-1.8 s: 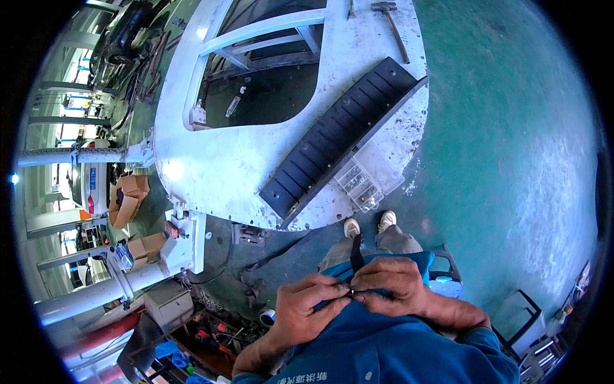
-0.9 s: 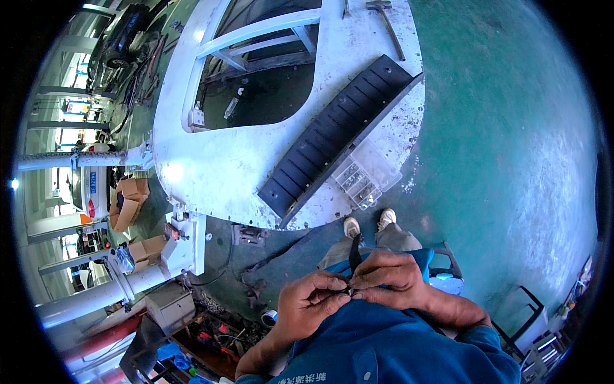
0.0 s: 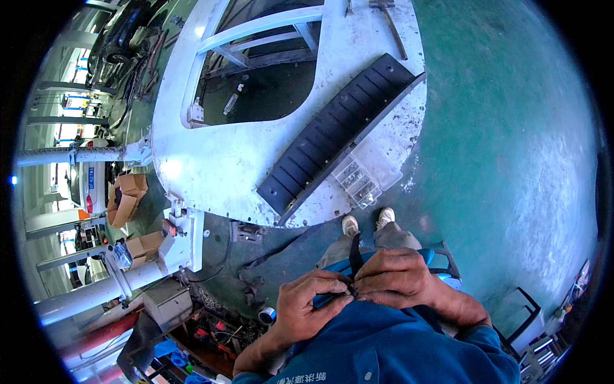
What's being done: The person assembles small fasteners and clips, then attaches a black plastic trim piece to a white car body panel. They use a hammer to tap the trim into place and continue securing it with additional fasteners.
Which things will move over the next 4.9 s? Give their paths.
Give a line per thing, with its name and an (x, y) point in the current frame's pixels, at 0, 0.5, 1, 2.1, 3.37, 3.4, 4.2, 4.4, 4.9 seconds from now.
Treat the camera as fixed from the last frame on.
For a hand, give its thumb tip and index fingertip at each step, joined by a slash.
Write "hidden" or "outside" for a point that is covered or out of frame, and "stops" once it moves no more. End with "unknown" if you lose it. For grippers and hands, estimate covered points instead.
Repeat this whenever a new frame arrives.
small metal clip: (351, 289) (351, 287) (351, 281) (350, 276) (349, 279) stops
left hand: (349, 300)/(342, 284) (347, 294)/(343, 282) (353, 290)/(347, 283) (353, 288)/(347, 268) (341, 287)/(341, 273) (341, 287)/(341, 273) (340, 288)/(339, 272) (350, 292)/(344, 271) (347, 290)/(342, 273)
right hand: (365, 297)/(360, 285) (360, 294)/(357, 280) (359, 286)/(356, 276) (359, 280)/(357, 269) (359, 284)/(356, 274) (360, 282)/(355, 273) (362, 289)/(353, 276) stops

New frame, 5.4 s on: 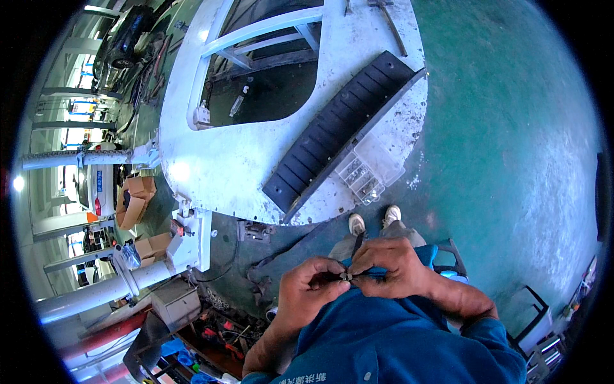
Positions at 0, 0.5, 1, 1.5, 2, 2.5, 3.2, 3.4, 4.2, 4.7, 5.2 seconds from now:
small metal clip: (346, 276) (349, 273) (344, 269) (340, 277) (343, 277) (351, 275) (353, 275) (356, 279) (359, 288) (359, 283) (358, 280)
left hand: (344, 283)/(339, 270) (347, 284)/(341, 267) (342, 274)/(336, 258) (337, 283)/(333, 267) (341, 282)/(336, 266) (348, 284)/(343, 269) (352, 281)/(350, 267) (353, 285)/(351, 271) (355, 293)/(352, 280) (360, 292)/(357, 266) (355, 286)/(352, 272)
right hand: (360, 279)/(359, 271) (360, 275)/(358, 267) (357, 277)/(350, 260) (355, 281)/(350, 264) (357, 283)/(353, 266) (363, 282)/(358, 269) (370, 278)/(367, 273) (371, 283)/(367, 277) (368, 291)/(368, 285) (371, 281)/(362, 273) (363, 275)/(358, 271)

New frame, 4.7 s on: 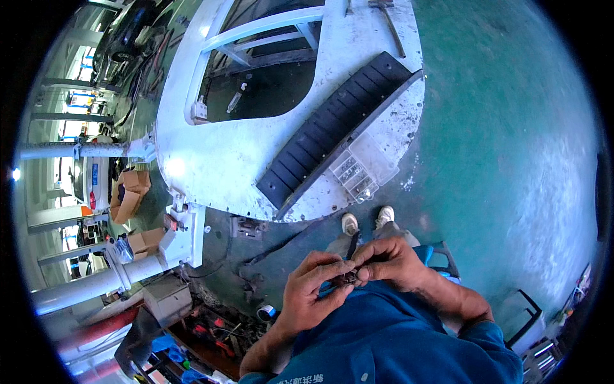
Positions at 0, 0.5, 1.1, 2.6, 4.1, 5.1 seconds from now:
small metal clip: (350, 276) (349, 274) (343, 276) (336, 269) (342, 269) (355, 257)
left hand: (351, 285)/(348, 259) (345, 280)/(343, 265) (343, 286)/(337, 265) (331, 277)/(330, 263) (336, 272)/(335, 264) (334, 265)/(331, 248)
right hand: (362, 275)/(353, 267) (354, 269)/(349, 266) (356, 279)/(351, 267) (349, 276)/(344, 264) (343, 254)/(341, 259) (361, 255)/(354, 250)

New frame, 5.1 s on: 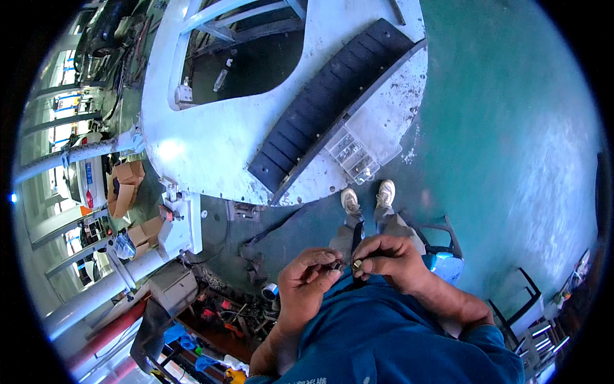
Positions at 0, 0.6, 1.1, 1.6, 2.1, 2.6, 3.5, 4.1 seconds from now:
small metal clip: (357, 265) (374, 251) (346, 260) (345, 262) (349, 264) (349, 268) (347, 274) (346, 268)
left hand: (335, 273)/(330, 256) (346, 266)/(342, 250) (339, 268)/(338, 256) (339, 270)/(336, 262) (343, 275)/(339, 269) (347, 278)/(341, 272) (344, 284)/(337, 272) (343, 276)/(338, 262)
right hand: (364, 264)/(355, 257) (378, 248)/(369, 244) (354, 269)/(354, 255) (353, 268)/(351, 258) (357, 269)/(355, 260) (358, 272)/(355, 263) (356, 276)/(351, 269) (355, 271)/(352, 263)

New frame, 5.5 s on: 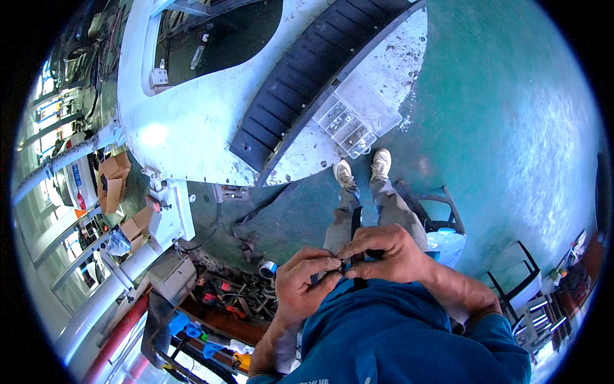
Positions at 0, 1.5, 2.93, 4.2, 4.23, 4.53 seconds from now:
small metal clip: (342, 268) (333, 259) (328, 258) (335, 221) (334, 218) (314, 210)
left hand: (338, 275)/(334, 260) (323, 269)/(316, 253) (315, 262)/(320, 252) (327, 222)/(329, 216) (327, 220)/(328, 215) (309, 211)/(314, 208)
right hand: (351, 277)/(342, 259) (342, 268)/(337, 248) (337, 270)/(334, 248) (343, 234)/(336, 216) (342, 231)/(334, 214) (321, 216)/(313, 204)

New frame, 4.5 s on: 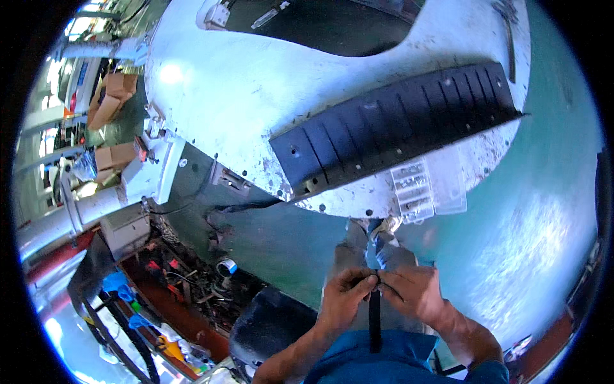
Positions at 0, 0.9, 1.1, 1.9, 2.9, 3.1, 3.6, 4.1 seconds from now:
small metal clip: (378, 279) (336, 199) (338, 186) (322, 181) (304, 203) (300, 195) (306, 187) (308, 184)
left hand: (371, 278)/(373, 274) (293, 212)/(307, 210) (290, 208)/(305, 204) (289, 203)/(305, 201) (313, 213)/(299, 204) (311, 211)/(295, 206) (323, 195)/(316, 207) (324, 185)/(325, 198)
right hand: (384, 289)/(384, 275) (338, 204)/(333, 193) (343, 190)/(335, 179) (324, 182)/(324, 177) (301, 201)/(303, 199) (300, 194)/(302, 191) (306, 185)/(306, 182) (307, 182)/(307, 179)

